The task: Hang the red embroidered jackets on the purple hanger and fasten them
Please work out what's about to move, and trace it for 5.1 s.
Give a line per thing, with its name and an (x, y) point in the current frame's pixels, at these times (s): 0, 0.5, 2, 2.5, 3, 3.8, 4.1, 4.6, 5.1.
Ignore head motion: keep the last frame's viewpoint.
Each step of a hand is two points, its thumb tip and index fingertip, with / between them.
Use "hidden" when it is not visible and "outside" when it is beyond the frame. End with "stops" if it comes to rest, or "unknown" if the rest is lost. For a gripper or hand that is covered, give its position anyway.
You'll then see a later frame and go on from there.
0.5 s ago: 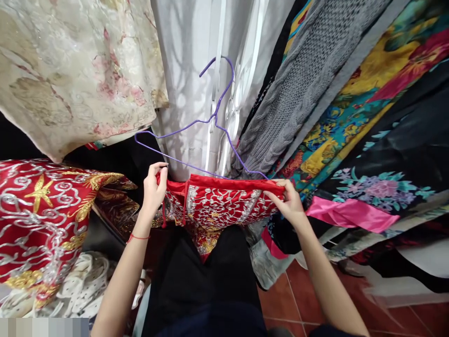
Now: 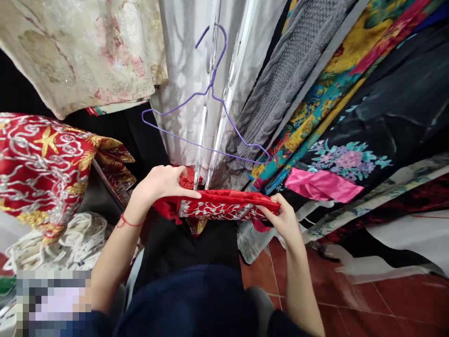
red embroidered garment with plain red band: (217, 206) (217, 226) (123, 171) outside (47, 199) outside (3, 200) (176, 195) (192, 186)
right hand: (259, 205)/(272, 209) (257, 214)/(267, 199) (123, 104)/(124, 104) outside (17, 188)/outside outside (80, 162)/(68, 139) (195, 172)/(179, 146) (210, 194)/(213, 188)

